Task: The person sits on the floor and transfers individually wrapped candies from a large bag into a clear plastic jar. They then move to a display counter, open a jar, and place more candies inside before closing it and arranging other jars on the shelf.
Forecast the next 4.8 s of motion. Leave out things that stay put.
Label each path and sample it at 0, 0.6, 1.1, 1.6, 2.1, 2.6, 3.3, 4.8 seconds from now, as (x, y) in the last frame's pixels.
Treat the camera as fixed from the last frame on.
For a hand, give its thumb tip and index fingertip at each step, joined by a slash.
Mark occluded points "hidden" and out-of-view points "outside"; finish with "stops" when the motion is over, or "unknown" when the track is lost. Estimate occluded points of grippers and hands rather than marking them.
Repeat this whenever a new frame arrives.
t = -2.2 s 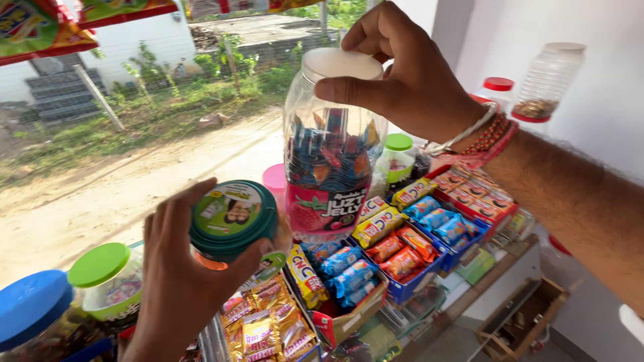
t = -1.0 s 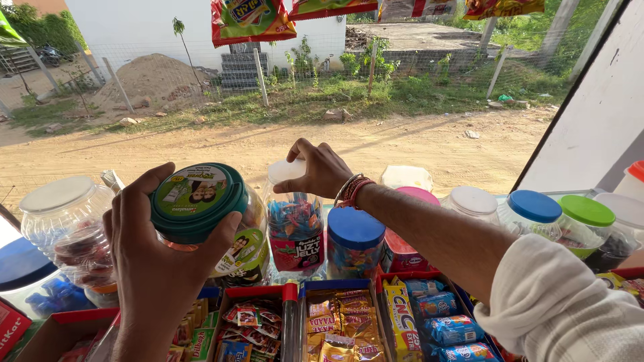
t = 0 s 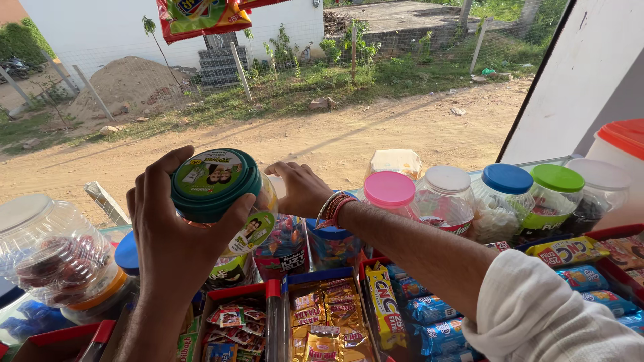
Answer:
round clear jar with dark teal lid: (225, 199) (300, 210) (339, 187) (343, 196) (369, 190) (401, 212) (530, 240) (425, 216)
Juzt Jelly jar with white lid: (280, 239) (292, 234) stops
white-lidded jar of dark candies: (590, 196) (590, 196) (590, 196) (590, 196) (590, 196) (590, 196) (590, 196) (477, 218)
left hand: (245, 202)/(187, 155) (304, 188)/(276, 147) (244, 211)/(233, 180) (247, 222)/(227, 195) (262, 214)/(236, 180) (387, 235)/(372, 203) (469, 218)/(497, 234) (448, 239)/(386, 187)
right hand: (268, 212)/(270, 170) (311, 222)/(302, 151) (342, 200)/(349, 138) (345, 206)/(353, 148) (374, 202)/(385, 146) (416, 217)/(434, 169) (556, 255)/(555, 191) (481, 228)/(469, 177)

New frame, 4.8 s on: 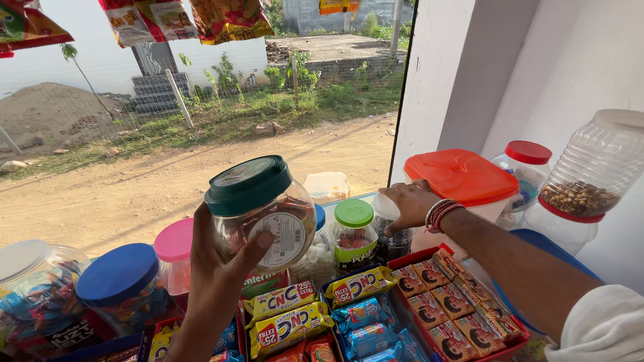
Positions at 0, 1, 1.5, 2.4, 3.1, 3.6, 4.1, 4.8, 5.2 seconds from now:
round clear jar with dark teal lid: (260, 215) (10, 247) (144, 267) (192, 261) outside (36, 242) (50, 236) (129, 224) (158, 220)
white-lidded jar of dark candies: (392, 226) (270, 115) (255, 189) (382, 254) (143, 135) (167, 194) (142, 212) stops
left hand: (267, 235)/(233, 190) (13, 270)/outside (196, 245)/(146, 204) (262, 250)/(226, 206) outside (43, 259)/outside (61, 251)/(3, 229) (138, 237)/(101, 212) (165, 234)/(129, 205)
right hand: (387, 234)/(380, 186) (278, 109)/(287, 46) (204, 189)/(231, 113) (282, 231)/(322, 177) (149, 130)/(176, 98) (181, 213)/(192, 188) (188, 250)/(190, 206) (262, 241)/(253, 194) (336, 228)/(325, 185)

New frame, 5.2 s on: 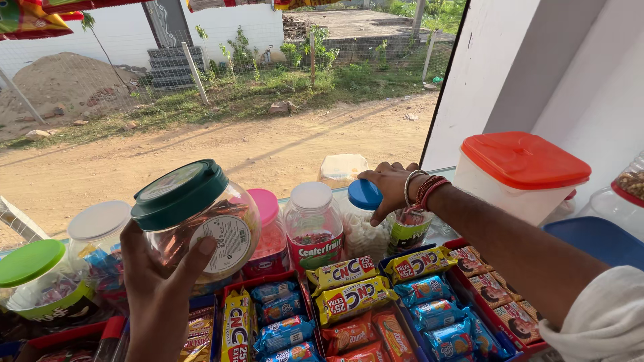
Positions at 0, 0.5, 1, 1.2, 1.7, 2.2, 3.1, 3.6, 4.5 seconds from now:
round clear jar with dark teal lid: (197, 223) (258, 220) (261, 228) (246, 235) (241, 229) (242, 233) (298, 229) (293, 225) (198, 220)
Pulse jar with lime green lid: (408, 223) (421, 217) (376, 181) (364, 182) (369, 179) (393, 180) stops
Center Fruit jar with white lid: (314, 227) (314, 227) (314, 227) (314, 227) (314, 227) (324, 230) (435, 180) (437, 203) (433, 199)
left hand: (208, 241)/(162, 205) (270, 239)/(227, 199) (272, 247)/(223, 207) (259, 254)/(208, 213) (254, 249)/(207, 212) (255, 252)/(201, 215) (316, 253)/(258, 206) (309, 248)/(254, 197) (213, 240)/(147, 205)
right hand: (378, 227)/(363, 178) (414, 222)/(403, 183) (360, 184)/(360, 151) (348, 190)/(345, 166) (348, 181)/(348, 164) (304, 217)/(294, 176) (429, 169)/(410, 131) (433, 191)/(423, 155) (337, 227)/(322, 187)

